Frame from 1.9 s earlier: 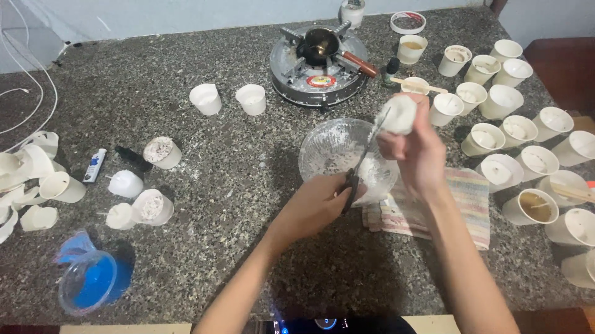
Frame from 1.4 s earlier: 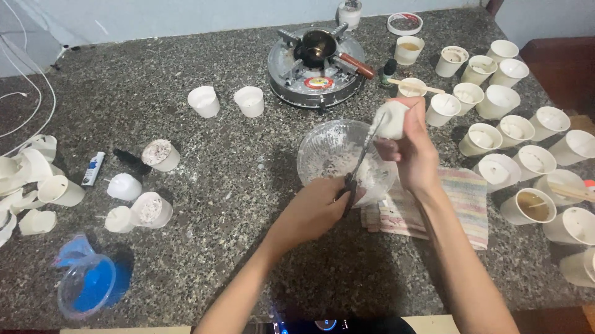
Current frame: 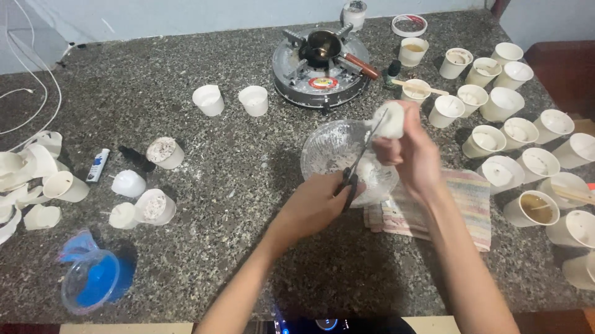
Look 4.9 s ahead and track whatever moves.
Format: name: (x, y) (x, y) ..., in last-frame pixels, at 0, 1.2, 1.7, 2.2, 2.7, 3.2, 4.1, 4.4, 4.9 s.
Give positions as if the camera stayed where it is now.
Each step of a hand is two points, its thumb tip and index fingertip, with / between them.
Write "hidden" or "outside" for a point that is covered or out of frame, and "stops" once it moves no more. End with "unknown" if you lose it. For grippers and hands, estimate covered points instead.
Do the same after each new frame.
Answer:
left hand: (351, 184)/(349, 199) (346, 180)/(346, 186) (347, 177)/(344, 191) (349, 184)/(339, 172) (350, 187)/(340, 192) (360, 180)/(356, 205) (348, 181)/(347, 188) (349, 186)/(344, 180) (349, 190)/(346, 187)
right hand: (415, 105)/(380, 105) (431, 102)/(396, 100) (411, 105)/(382, 100) (406, 113)/(395, 101) (410, 112)/(399, 104) (429, 101)/(387, 107) (416, 110)/(397, 108) (417, 111)/(402, 104) (419, 107)/(396, 107)

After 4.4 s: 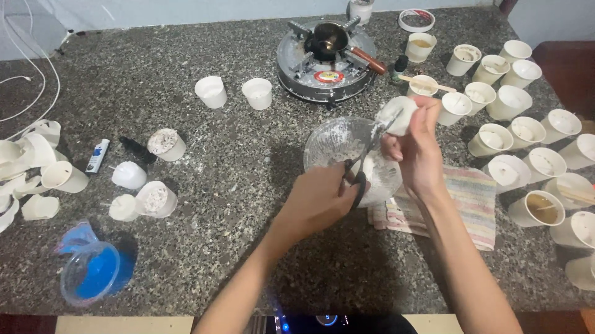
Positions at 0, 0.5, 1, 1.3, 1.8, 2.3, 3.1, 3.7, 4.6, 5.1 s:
black-handled scissors: (363, 155) (364, 162) (366, 162) (367, 159) (367, 165) (365, 160) (363, 164) (366, 170) (365, 166) (366, 162)
white wax candle: (397, 115) (400, 118) (413, 113) (398, 118) (413, 119) (397, 121) (395, 122) (402, 119) (395, 124) (396, 120)
left hand: (355, 183)/(350, 177) (355, 186)/(351, 183) (359, 180)/(362, 187) (360, 187)/(355, 177) (363, 186)/(358, 197) (356, 184)/(351, 185) (368, 175)/(360, 200) (377, 182)/(370, 213) (375, 175)/(375, 208) (373, 178)/(366, 198)
right hand: (429, 107)/(413, 100) (431, 104)/(407, 103) (444, 99)/(397, 107) (431, 108)/(406, 105) (444, 97)/(402, 114) (425, 107)/(403, 107) (414, 114)/(406, 102) (431, 111)/(417, 106) (413, 119)/(410, 107) (421, 116)/(408, 108)

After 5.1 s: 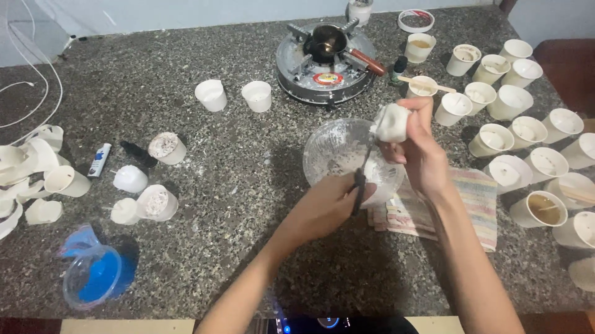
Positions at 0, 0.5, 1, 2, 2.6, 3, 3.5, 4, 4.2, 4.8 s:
left hand: (371, 180)/(365, 200) (369, 181)/(362, 205) (378, 184)/(384, 211) (372, 182)/(384, 213) (363, 189)/(354, 183) (363, 185)/(366, 203) (377, 171)/(373, 207) (353, 180)/(349, 180) (355, 183)/(352, 183) (359, 191)/(356, 189)
right hand: (419, 118)/(405, 110) (407, 122)/(396, 110) (413, 117)/(398, 107) (406, 123)/(398, 108) (418, 115)/(396, 112) (410, 120)/(399, 113) (400, 124)/(399, 106) (398, 118)/(393, 100) (406, 117)/(396, 103) (390, 128)/(406, 106)

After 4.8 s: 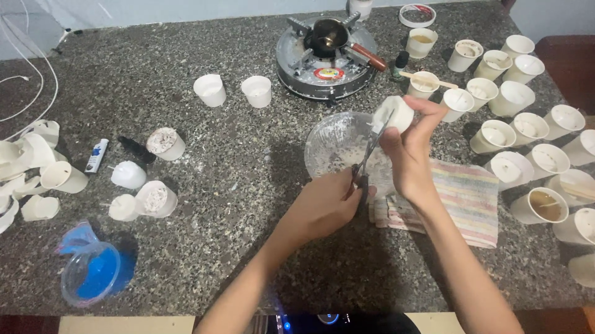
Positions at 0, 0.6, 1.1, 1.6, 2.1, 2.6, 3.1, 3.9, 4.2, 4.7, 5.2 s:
white wax candle: (393, 115) (403, 112) (393, 115) (401, 114) (394, 113) (391, 116) (401, 113) (399, 114) (393, 119) (407, 117) (396, 120)
left hand: (360, 187)/(357, 185) (373, 177)/(376, 207) (361, 181)/(355, 174) (367, 180)/(361, 203) (368, 176)/(365, 193) (370, 185)/(359, 195) (373, 178)/(357, 207) (376, 173)/(355, 189) (371, 181)/(355, 181) (375, 181)/(351, 203) (364, 189)/(348, 185)
right hand: (393, 123)/(410, 101) (423, 112)/(416, 93) (385, 122)/(403, 100) (413, 113)/(413, 97) (389, 122)/(405, 100) (391, 130)/(408, 114) (401, 121)/(415, 103) (415, 115)/(413, 97) (395, 122)/(406, 102) (427, 113)/(422, 103) (415, 115)/(407, 104)

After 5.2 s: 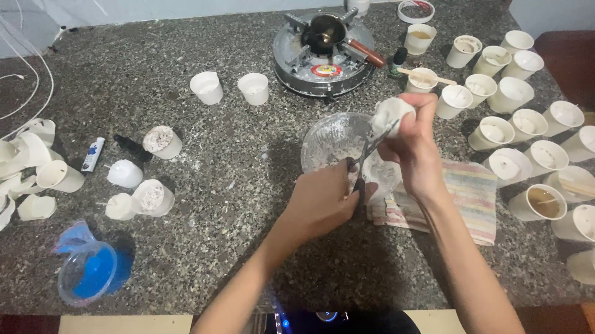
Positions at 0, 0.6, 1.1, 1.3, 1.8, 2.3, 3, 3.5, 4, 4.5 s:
white wax candle: (393, 117) (403, 115) (397, 112) (384, 121) (383, 125) (396, 121) (415, 107) (387, 123) (390, 129) (399, 125)
left hand: (362, 187)/(346, 182) (365, 181)/(341, 201) (355, 185)/(338, 160) (355, 188)/(334, 155) (354, 193)/(332, 159) (348, 190)/(336, 175) (350, 181)/(340, 189) (357, 177)/(340, 165) (363, 182)/(344, 191) (387, 189)/(370, 221)
right hand: (412, 112)/(404, 100) (426, 104)/(411, 98) (431, 100)/(384, 108) (412, 109)/(389, 103) (411, 112)/(387, 109) (418, 110)/(397, 105) (446, 95)/(413, 88) (411, 115)/(393, 103) (411, 119)/(395, 111) (424, 109)/(399, 102)

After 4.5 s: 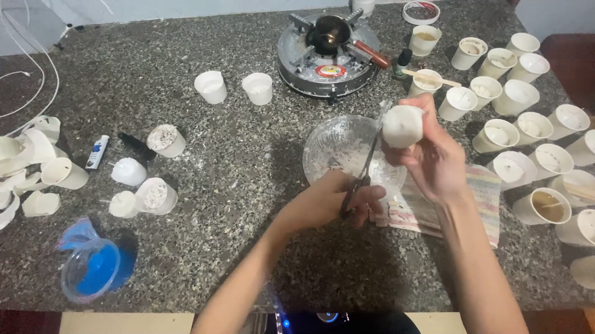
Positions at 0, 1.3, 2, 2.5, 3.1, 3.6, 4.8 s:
black-handled scissors: (365, 168) (356, 157) (358, 164) (352, 153) (350, 161) (351, 154) (350, 159)
white wax candle: (403, 126) (383, 132) (391, 123) (382, 123) (386, 117) stops
left hand: (391, 190)/(373, 222) (376, 169)/(353, 193) (379, 176)/(369, 201) (363, 175)/(341, 174) (368, 176)/(353, 201) (358, 172)/(337, 167) (367, 174)/(338, 197)
right hand: (428, 111)/(403, 104) (398, 129)/(387, 109) (418, 120)/(403, 103) (378, 130)/(372, 104) (385, 130)/(380, 98) (383, 133)/(378, 98) (384, 136)/(381, 100)

